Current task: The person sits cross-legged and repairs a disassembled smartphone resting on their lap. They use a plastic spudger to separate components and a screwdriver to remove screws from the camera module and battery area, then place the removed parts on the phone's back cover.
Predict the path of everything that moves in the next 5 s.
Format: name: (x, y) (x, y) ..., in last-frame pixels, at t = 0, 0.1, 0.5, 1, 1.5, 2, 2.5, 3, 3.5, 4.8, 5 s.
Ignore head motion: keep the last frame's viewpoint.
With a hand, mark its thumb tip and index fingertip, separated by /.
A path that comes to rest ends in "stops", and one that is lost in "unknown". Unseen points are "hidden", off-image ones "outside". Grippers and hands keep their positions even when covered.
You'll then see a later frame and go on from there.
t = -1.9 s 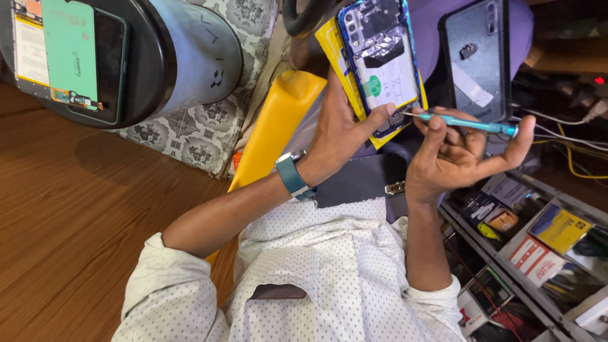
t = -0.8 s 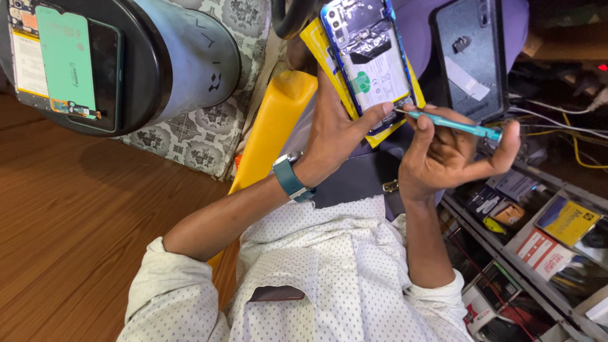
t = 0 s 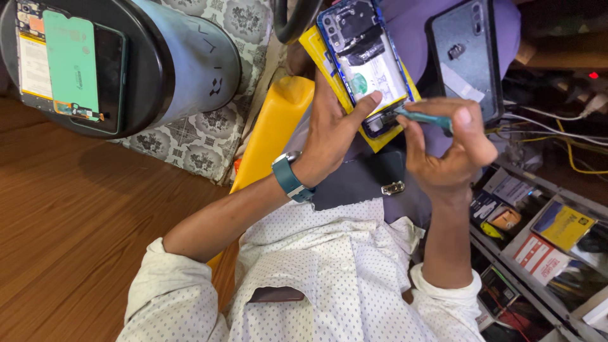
opened smartphone with exposed battery: (366, 65) (366, 66) (367, 65) (366, 65) (365, 66) (364, 66) (363, 66) (378, 74) (400, 91) (372, 121) (369, 116)
yellow padded packet: (326, 68) (326, 69) (328, 68) (327, 68) (328, 70) (327, 69) (326, 70) (329, 72) (416, 48) (340, 120) (336, 119)
teal precision screwdriver: (426, 119) (425, 115) (425, 108) (431, 115) (430, 117) (427, 115) (425, 110) (450, 130) (473, 129) (441, 139) (401, 197)
thin blue phone frame: (366, 65) (366, 66) (367, 65) (365, 65) (365, 66) (364, 66) (364, 66) (379, 74) (402, 91) (429, 192) (378, 211)
left hand: (378, 98)/(347, 55) (378, 98)/(348, 57) (378, 98)/(349, 54) (379, 98)/(346, 51) (379, 99)/(346, 52) (378, 98)/(347, 55) (376, 100)/(348, 59) (398, 124)/(368, 66) (313, 100)/(353, 68) (346, 76)/(370, 75) (347, 70)/(367, 73)
right hand: (407, 112)/(462, 111) (404, 111)/(462, 104) (402, 107)/(458, 91) (407, 105)/(479, 104) (399, 106)/(470, 109) (406, 108)/(477, 110) (394, 107)/(464, 102) (416, 134)/(442, 109) (446, 134)/(452, 119) (423, 129)/(436, 132) (399, 184)/(402, 170)

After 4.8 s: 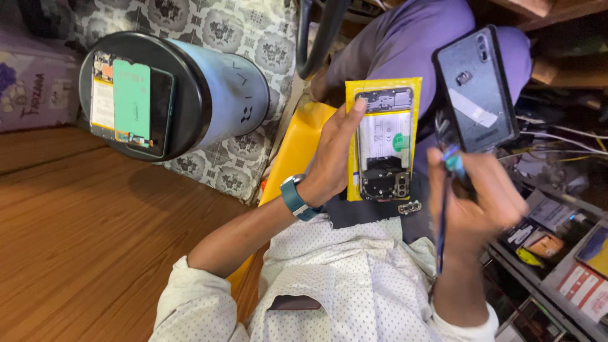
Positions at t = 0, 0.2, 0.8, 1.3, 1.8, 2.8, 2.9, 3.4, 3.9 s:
opened smartphone with exposed battery: (385, 144) (382, 140) (381, 120) (398, 140) (413, 148) (418, 149) (418, 146) (400, 146) (399, 146)
yellow padded packet: (354, 144) (350, 144) (355, 142) (366, 142) (377, 152) (382, 137) (382, 131) (368, 148) (368, 148)
teal precision screwdriver: (452, 161) (416, 218) (594, 192) (554, 158) (498, 162) (458, 159) (458, 159) (541, 161) (547, 163)
thin blue phone frame: (443, 214) (394, 232) stops
left hand: (357, 105)/(382, 102) (358, 99)/(379, 101) (366, 93)/(372, 73) (373, 116)/(394, 87) (394, 131)/(397, 94) (401, 141)/(400, 100) (403, 136)/(402, 97) (380, 116)/(400, 106) (383, 111)/(402, 109)
right hand: (434, 152)/(446, 155) (414, 205)/(416, 191) (562, 160)/(581, 157) (532, 153)/outside (457, 166)/(502, 143) (418, 168)/(447, 142) (430, 169)/(454, 146) (525, 148)/outside (527, 150)/outside

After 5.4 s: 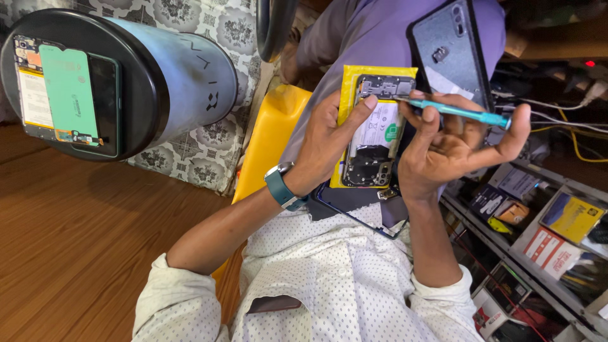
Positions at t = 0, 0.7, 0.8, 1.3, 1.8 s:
yellow padded packet: (345, 119) (346, 107) (346, 105) (347, 103) (350, 102)
right hand: (431, 106)/(519, 120) (432, 101)/(518, 110) (428, 101)/(509, 113) (421, 104)/(497, 118) (423, 103)/(501, 117)

